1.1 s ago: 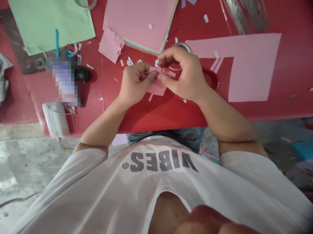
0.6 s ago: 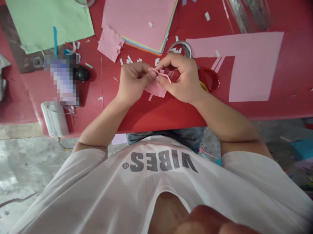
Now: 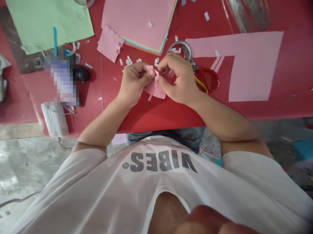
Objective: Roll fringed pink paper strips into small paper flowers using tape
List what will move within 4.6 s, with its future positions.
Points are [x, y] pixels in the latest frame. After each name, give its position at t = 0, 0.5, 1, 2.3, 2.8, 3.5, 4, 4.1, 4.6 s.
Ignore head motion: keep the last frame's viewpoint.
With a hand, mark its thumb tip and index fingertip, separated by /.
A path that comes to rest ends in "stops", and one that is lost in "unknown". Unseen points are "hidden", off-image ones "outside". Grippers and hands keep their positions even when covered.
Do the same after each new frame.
fringed pink paper piece: [156, 84] [157, 76] [160, 80] [157, 80] [156, 76] [156, 77] stops
left hand: [155, 71]/[152, 75] [151, 68]/[151, 72] [158, 72]/[155, 73] [150, 68]/[152, 71] [152, 68]/[151, 68] [157, 76]/[155, 65] [156, 74]/[155, 69] stops
right hand: [157, 76]/[160, 77] [162, 66]/[164, 69] [163, 67]/[167, 75] [159, 70]/[164, 56] [157, 72]/[165, 51] [155, 74]/[165, 52] [157, 70]/[165, 53] [156, 71]/[164, 53] [156, 72]/[159, 69]

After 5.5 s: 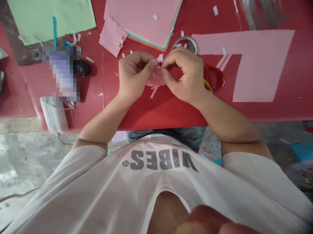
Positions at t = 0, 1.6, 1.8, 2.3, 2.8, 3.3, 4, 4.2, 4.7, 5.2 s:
fringed pink paper piece: [157, 74] [169, 58] [169, 60] [168, 62] [166, 63] [167, 63] [169, 65] stops
left hand: [156, 64]/[153, 63] [160, 64]/[149, 47] [160, 65]/[151, 50] [159, 63]/[151, 53] [149, 51]/[148, 52] [152, 54]/[149, 55] [152, 64]/[151, 63] [152, 66]/[151, 64] [158, 69]/[157, 68] [155, 63]/[153, 64]
right hand: [159, 73]/[163, 73] [184, 51]/[186, 28] [187, 49]/[190, 28] [184, 47]/[183, 45] [178, 48]/[181, 46] [180, 47]/[179, 47] [183, 49]/[181, 48] [183, 48]/[182, 47] [183, 47]/[180, 47] [185, 46]/[181, 47]

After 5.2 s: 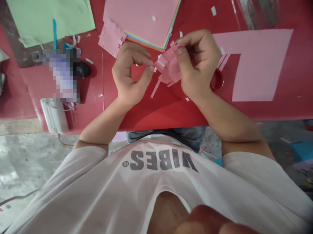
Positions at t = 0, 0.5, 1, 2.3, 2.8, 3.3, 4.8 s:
fringed pink paper piece: [169, 66] [170, 66] [168, 67] [165, 74] [164, 67] [162, 69] [162, 72]
left hand: [153, 64]/[152, 65] [154, 70]/[149, 66] [160, 75]/[151, 49] [159, 79]/[156, 69] [157, 68]/[152, 65] [153, 63]/[151, 64] [154, 72]/[153, 58]
right hand: [183, 46]/[179, 48] [181, 46]/[180, 47] [181, 51]/[176, 52] [169, 60]/[168, 63] [160, 68]/[165, 57] [160, 71]/[168, 70] [162, 63]/[170, 73]

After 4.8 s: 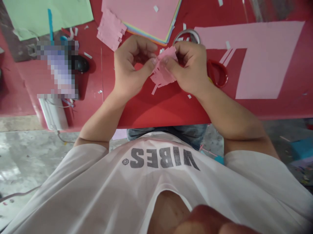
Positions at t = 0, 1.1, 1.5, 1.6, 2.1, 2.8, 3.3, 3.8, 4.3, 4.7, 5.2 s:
fringed pink paper piece: [164, 67] [166, 61] [166, 61] [166, 61] [166, 63] [165, 64] [166, 60] [167, 58] [170, 57] [167, 59] [167, 59]
left hand: [155, 66]/[154, 51] [165, 73]/[158, 51] [164, 77]/[159, 53] [165, 78]/[159, 53] [161, 78]/[153, 52] [155, 62]/[150, 46] [152, 60]/[148, 48] [159, 69]/[154, 48] [161, 68]/[157, 62] [160, 66]/[151, 48] [155, 57]/[152, 59]
right hand: [164, 57]/[173, 68] [169, 51]/[168, 62] [169, 50]/[167, 60] [171, 50]/[167, 59] [167, 52]/[168, 62] [168, 52]/[170, 62] [172, 48]/[178, 60] [176, 42]/[177, 54] [179, 40]/[177, 54] [176, 43]/[175, 53] [176, 46]/[177, 44]

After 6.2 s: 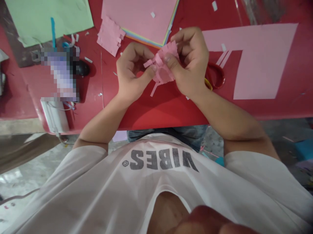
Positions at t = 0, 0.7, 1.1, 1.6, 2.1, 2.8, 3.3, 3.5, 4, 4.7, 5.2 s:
fringed pink paper piece: [163, 64] [163, 64] [163, 65] [161, 69] [164, 61] [167, 60] [166, 60] [166, 60] [168, 59] [168, 59] [169, 57]
left hand: [156, 69]/[150, 59] [156, 71]/[152, 60] [158, 71]/[152, 63] [154, 63]/[153, 57] [146, 56]/[146, 54] [155, 64]/[149, 58] [156, 66]/[151, 64] [157, 67]/[153, 65] [153, 68]/[158, 62] [155, 69]/[158, 62] [158, 70]/[158, 64]
right hand: [170, 55]/[175, 44] [169, 55]/[173, 46] [169, 56]/[172, 48] [159, 68]/[164, 54] [172, 57]/[177, 39] [174, 52]/[180, 36] [175, 52]/[178, 44] [172, 53]/[177, 44] [175, 51]/[178, 40] [174, 52]/[178, 39] [178, 51]/[182, 36]

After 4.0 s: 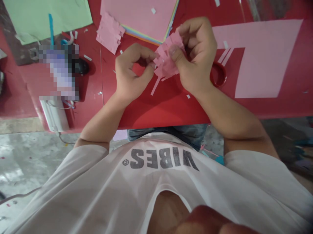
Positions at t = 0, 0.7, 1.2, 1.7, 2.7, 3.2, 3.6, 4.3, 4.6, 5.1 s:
fringed pink paper piece: [168, 56] [168, 56] [170, 54] [169, 55] [159, 64] stops
left hand: [154, 65]/[158, 59] [155, 66]/[159, 60] [158, 68]/[158, 62] [158, 71]/[157, 60] [155, 63]/[149, 55] [156, 66]/[155, 58] [158, 68]/[154, 60] [159, 66]/[152, 61] [158, 64]/[153, 61] [157, 64]/[152, 59]
right hand: [176, 48]/[179, 36] [174, 49]/[179, 36] [179, 48]/[183, 32] [177, 46]/[183, 32] [170, 64]/[170, 38] [166, 65]/[167, 50] [163, 64]/[167, 53] [163, 66]/[166, 49] [163, 65]/[165, 50] [164, 64]/[165, 53]

